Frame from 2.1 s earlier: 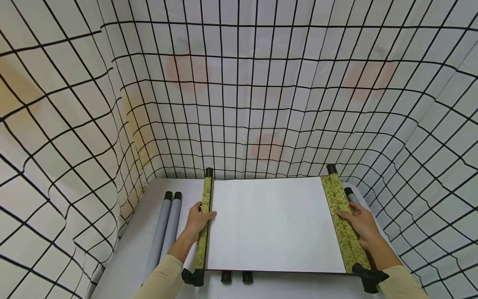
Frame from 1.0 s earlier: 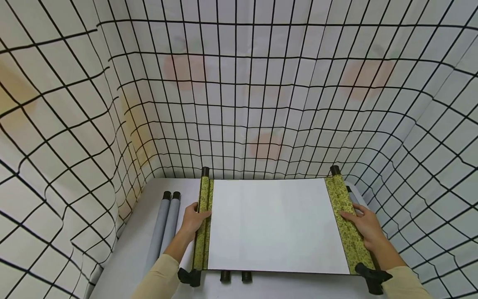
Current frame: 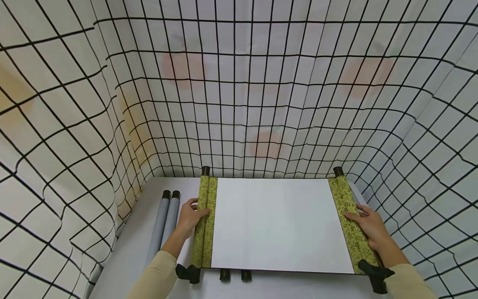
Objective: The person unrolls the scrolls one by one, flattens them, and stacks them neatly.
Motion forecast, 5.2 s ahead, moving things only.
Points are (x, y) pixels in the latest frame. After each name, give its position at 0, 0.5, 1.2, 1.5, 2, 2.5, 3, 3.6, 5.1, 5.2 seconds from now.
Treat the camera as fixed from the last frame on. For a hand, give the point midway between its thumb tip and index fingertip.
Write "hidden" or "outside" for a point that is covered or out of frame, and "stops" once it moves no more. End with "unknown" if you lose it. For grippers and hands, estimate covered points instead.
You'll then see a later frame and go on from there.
left hand: (208, 203) (213, 205) (220, 209) (221, 210) (223, 211) (223, 211) (223, 211) (219, 205) (179, 198) (175, 199)
right hand: (353, 206) (350, 209) (351, 215) (352, 215) (349, 216) (348, 216) (348, 216) (349, 212) (271, 196) (264, 197)

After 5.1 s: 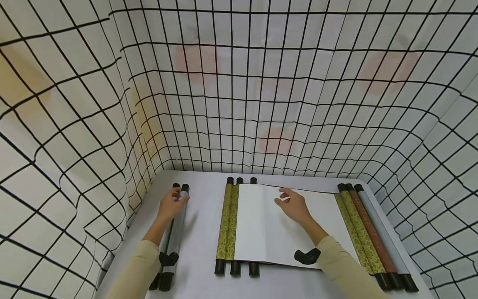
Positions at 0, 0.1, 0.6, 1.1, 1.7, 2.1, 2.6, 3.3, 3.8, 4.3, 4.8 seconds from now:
scroll with gray-blue borders: (174, 233) (174, 233) (174, 233) (174, 233) (174, 233) (171, 233) (172, 232) (173, 229) (174, 225) (178, 221) (188, 215)
left hand: (188, 192) (184, 193) (172, 199) (167, 207) (171, 210) (171, 211) (172, 213) (173, 211) (175, 206) (177, 200) (187, 194)
right hand: (281, 193) (273, 194) (250, 197) (219, 209) (187, 242) (177, 247) (177, 242) (180, 236) (183, 230) (186, 225) (198, 217)

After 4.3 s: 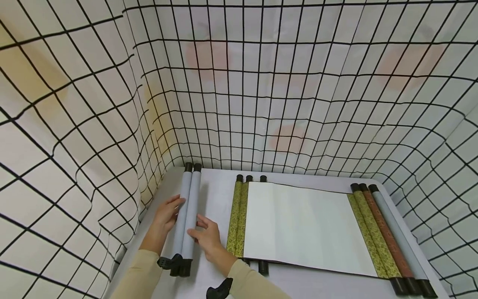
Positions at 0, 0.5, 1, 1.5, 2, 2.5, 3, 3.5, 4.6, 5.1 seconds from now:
scroll with gray-blue borders: (187, 218) (198, 212) (214, 208) (232, 208) (252, 209) (264, 213) (271, 216) stops
left hand: (187, 197) (196, 191) (212, 187) (233, 185) (253, 184) (261, 188) stops
right hand: (196, 221) (208, 214) (225, 210) (243, 212) (260, 210) (273, 214) (283, 214) (279, 215) (286, 215) (293, 212)

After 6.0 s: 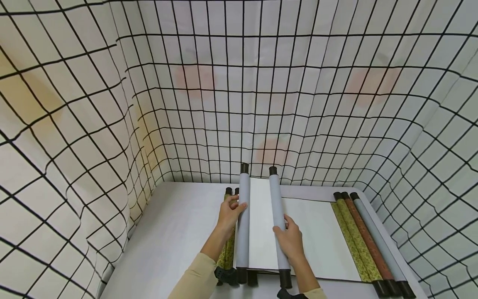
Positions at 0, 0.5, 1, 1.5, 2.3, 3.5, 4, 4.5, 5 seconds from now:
left hand: (247, 199) (247, 199) (246, 200) (245, 201) (243, 201) (240, 202) (239, 202) stops
right hand: (283, 220) (281, 221) (283, 221) (285, 220) (290, 222) (292, 220) (290, 220) (293, 220) (296, 220)

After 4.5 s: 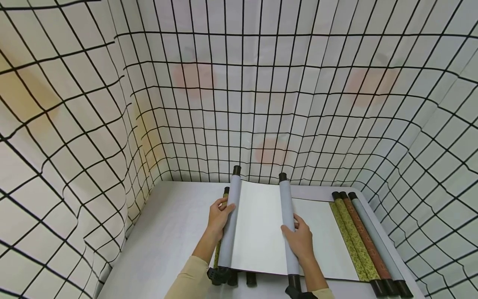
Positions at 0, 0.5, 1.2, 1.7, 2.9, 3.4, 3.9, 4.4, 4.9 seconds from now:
right hand: (292, 219) (295, 219) (293, 218) (300, 217) (302, 215) (308, 215) stops

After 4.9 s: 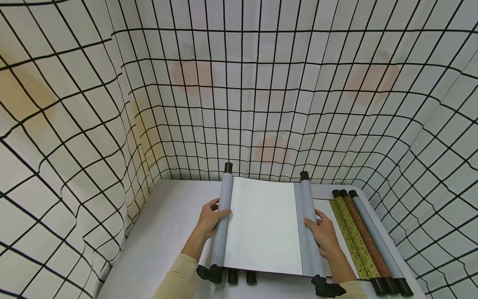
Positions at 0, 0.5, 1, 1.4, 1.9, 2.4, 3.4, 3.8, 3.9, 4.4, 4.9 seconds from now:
left hand: (231, 204) (229, 205) (230, 207) (227, 205) (229, 208) (226, 208) (220, 207) stops
right hand: (311, 213) (314, 212) (314, 213) (317, 217) (315, 215) (319, 216) (319, 213) (319, 213) (320, 213) stops

